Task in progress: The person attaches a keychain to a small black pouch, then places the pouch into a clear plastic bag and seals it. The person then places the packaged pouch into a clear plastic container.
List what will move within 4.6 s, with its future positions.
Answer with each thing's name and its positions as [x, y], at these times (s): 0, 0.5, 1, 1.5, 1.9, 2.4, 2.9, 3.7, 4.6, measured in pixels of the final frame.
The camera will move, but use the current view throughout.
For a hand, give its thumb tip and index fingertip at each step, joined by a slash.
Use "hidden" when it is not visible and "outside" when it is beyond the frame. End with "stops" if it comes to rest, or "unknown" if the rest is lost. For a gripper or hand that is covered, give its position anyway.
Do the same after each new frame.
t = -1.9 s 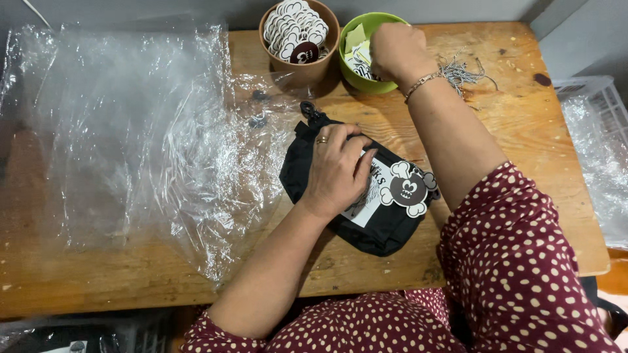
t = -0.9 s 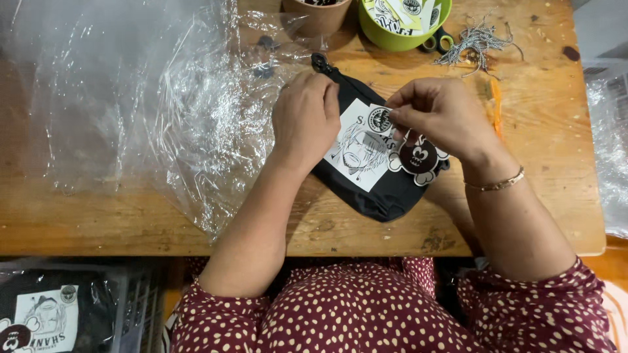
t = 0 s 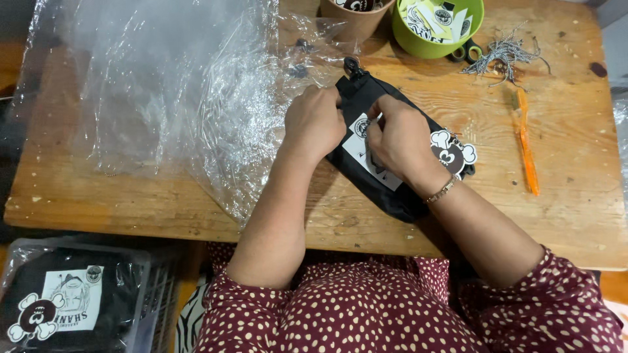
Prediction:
black pouch with white portrait patch and skull tag: [385, 152] [385, 152] [385, 152] [385, 152] [385, 152] [385, 152] [385, 152] [394, 157] [444, 151]
small square sticker with round black logo: [362, 127] [356, 119] [348, 138] [348, 138] [348, 138] [348, 138] [348, 138] [348, 138] [406, 125]
clear plastic bag: [257, 127] [257, 127] [259, 122] [265, 109] [319, 76] [324, 100] [317, 90] [304, 70] [351, 82]
left hand: [338, 114]/[338, 108] [343, 120]/[339, 111] [300, 99]/[290, 66] [274, 97]/[271, 88] [312, 80]/[314, 55] [355, 112]/[314, 105] [334, 127]/[326, 131] [242, 78]/[257, 67] [349, 102]/[348, 96]
right hand: [375, 124]/[371, 115] [369, 129]/[364, 116] [354, 130]/[364, 126] [326, 108]/[332, 101] [422, 9]/outside [372, 113]/[394, 121] [413, 112]/[445, 99] [417, 141]/[432, 142] [469, 160]/[465, 131]

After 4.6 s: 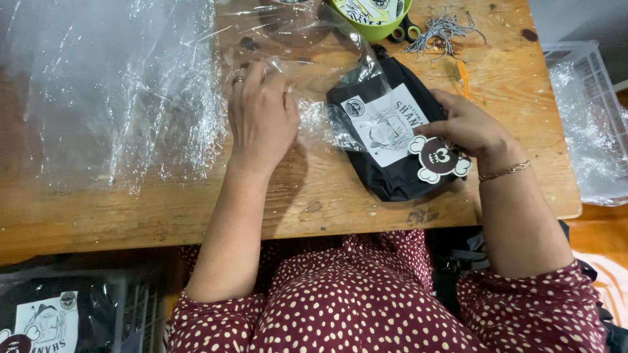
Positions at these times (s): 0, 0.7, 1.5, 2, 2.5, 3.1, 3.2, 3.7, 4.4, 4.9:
black pouch with white portrait patch and skull tag: [394, 127] [506, 182] [441, 183] [423, 195] [420, 160] [412, 150] [414, 147] [416, 149] [434, 176] [428, 179]
small square sticker with round black logo: [354, 107] [445, 159] [391, 151] [376, 158] [390, 123] [393, 110] [399, 108] [399, 110] [409, 133] [395, 141]
clear plastic bag: [299, 74] [314, 86] [308, 99] [298, 92] [318, 79] [326, 84] [332, 80] [347, 90] [332, 106] [318, 100]
left hand: [291, 90]/[289, 84] [359, 107]/[327, 126] [340, 175]/[373, 129] [366, 135]/[355, 132] [361, 150]/[366, 129] [351, 168]/[344, 167] [366, 175]/[362, 168] [375, 198]/[385, 177] [406, 134]/[363, 114] [411, 117]/[405, 98]
right hand: [417, 132]/[410, 106] [548, 179]/[529, 132] [461, 180]/[449, 155] [436, 194]/[426, 160] [433, 171]/[436, 145] [432, 160]/[442, 138] [435, 158]/[445, 138] [438, 157]/[447, 134] [454, 181]/[461, 148] [449, 184]/[448, 146]

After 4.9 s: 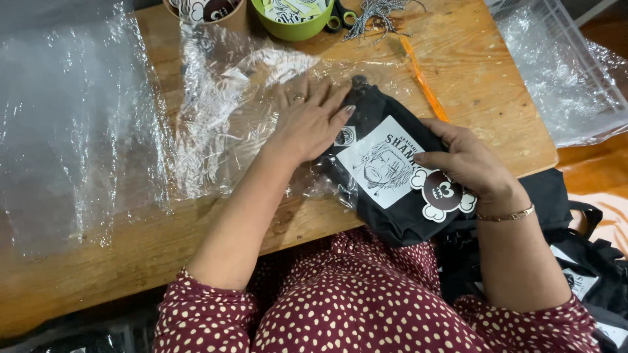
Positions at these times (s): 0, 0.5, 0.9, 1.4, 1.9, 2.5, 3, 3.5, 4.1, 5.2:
black pouch with white portrait patch and skull tag: [391, 165] [383, 129] [375, 129] [355, 117] [354, 113] [346, 104] [341, 100] [331, 102] [326, 105] [322, 111]
small square sticker with round black logo: [344, 136] [353, 93] [347, 93] [332, 81] [329, 77] [324, 68] [322, 62] [315, 60] [304, 64] [299, 71]
clear plastic bag: [260, 113] [261, 120] [250, 123] [246, 114] [243, 114] [240, 106] [233, 105] [233, 107] [239, 115] [239, 118]
left hand: [354, 108]/[349, 88] [369, 129]/[331, 89] [358, 163]/[331, 156] [327, 170]/[316, 172] [322, 168]/[315, 171] [321, 172]/[315, 174] [324, 170]/[322, 170] [345, 170]/[336, 163] [326, 101]/[287, 70] [309, 85]/[285, 63]
right hand: [407, 167]/[399, 128] [402, 135]/[407, 101] [395, 135]/[401, 106] [384, 111]/[394, 105] [352, 187]/[352, 167] [341, 160]/[334, 149] [347, 173]/[341, 149] [360, 154]/[361, 122] [361, 82]/[373, 59] [324, 83]/[303, 70]

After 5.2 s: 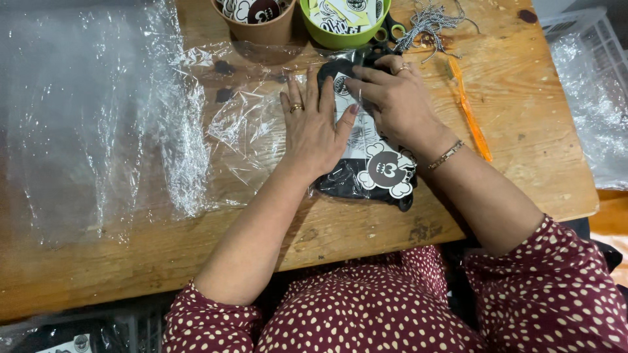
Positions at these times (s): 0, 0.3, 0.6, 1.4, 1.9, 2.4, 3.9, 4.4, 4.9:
black pouch with white portrait patch and skull tag: [361, 129] [365, 128] [361, 128] [345, 150] [340, 160] [334, 160] [327, 159] [324, 155] [333, 132]
small square sticker with round black logo: [342, 85] [345, 85] hidden hidden hidden [309, 116] [311, 119] [311, 116] [314, 95]
clear plastic bag: [275, 127] [276, 127] [276, 122] [272, 143] [270, 148] [272, 142] [269, 141] [263, 137] [274, 117]
left hand: [355, 105]/[329, 75] [360, 107]/[338, 68] [385, 98]/[356, 61] [336, 93]/[335, 79] [335, 77]/[331, 76] [360, 90]/[364, 92] [343, 198]/[316, 199] [319, 206]/[305, 217] [330, 191]/[313, 205]
right hand: [366, 100]/[346, 85] [388, 83]/[393, 73] [394, 106]/[398, 95] [380, 119]/[380, 93] [379, 135]/[369, 115] [370, 123]/[375, 114] [367, 181]/[376, 174] [369, 191]/[378, 165] [367, 170]/[383, 141]

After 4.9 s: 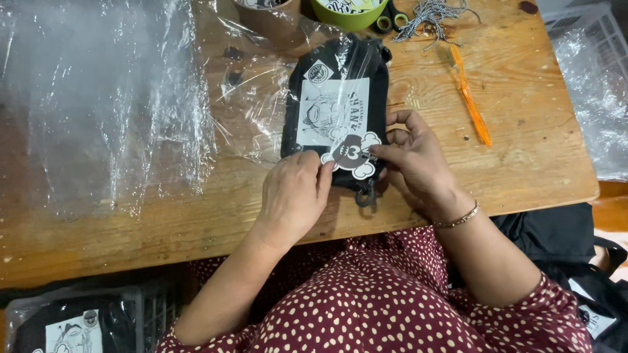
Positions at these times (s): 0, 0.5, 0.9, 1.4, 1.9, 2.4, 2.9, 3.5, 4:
black pouch with white portrait patch and skull tag: [336, 111] [320, 102] [322, 100] [323, 104] [306, 114] [313, 119] [331, 138] [316, 155] [324, 142]
small square sticker with round black logo: [318, 74] [308, 62] [309, 63] [309, 66] [295, 72] [304, 87] [311, 100] [296, 108] [284, 114]
clear plastic bag: [280, 93] [271, 88] [272, 89] [272, 99] [279, 107] [286, 110] [313, 136] [314, 147] [327, 130]
left hand: [332, 166]/[315, 180] [355, 173]/[341, 183] [336, 177]/[332, 174] [351, 192]/[350, 183] [375, 189]/[365, 189] [331, 73]/[328, 52] [365, 62]/[331, 67] [364, 67]/[351, 70] [323, 25]/[322, 41]
right hand: [368, 148]/[384, 121] [346, 136]/[363, 118] [351, 153]/[365, 108] [355, 147]/[373, 106] [344, 160]/[342, 156] [348, 133]/[358, 122] [377, 123]/[375, 94] [360, 128]/[345, 103] [387, 137]/[392, 119]

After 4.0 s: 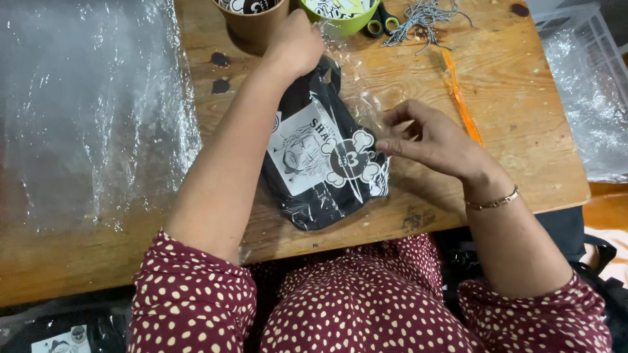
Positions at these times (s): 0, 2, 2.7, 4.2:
black pouch with white portrait patch and skull tag: [316, 149] [353, 145] [350, 146] [339, 178]
small square sticker with round black logo: [274, 122] [294, 204] [291, 163] [291, 213]
clear plastic bag: [319, 137] [355, 120] [350, 118] [332, 127]
left hand: [313, 28]/[312, 44] [305, 65]/[294, 68] [305, 185]/[274, 107] [275, 99]/[270, 90]
right hand: [380, 146]/[384, 126] [473, 11]/[470, 12] [367, 121]/[377, 98] [382, 86]/[405, 103]

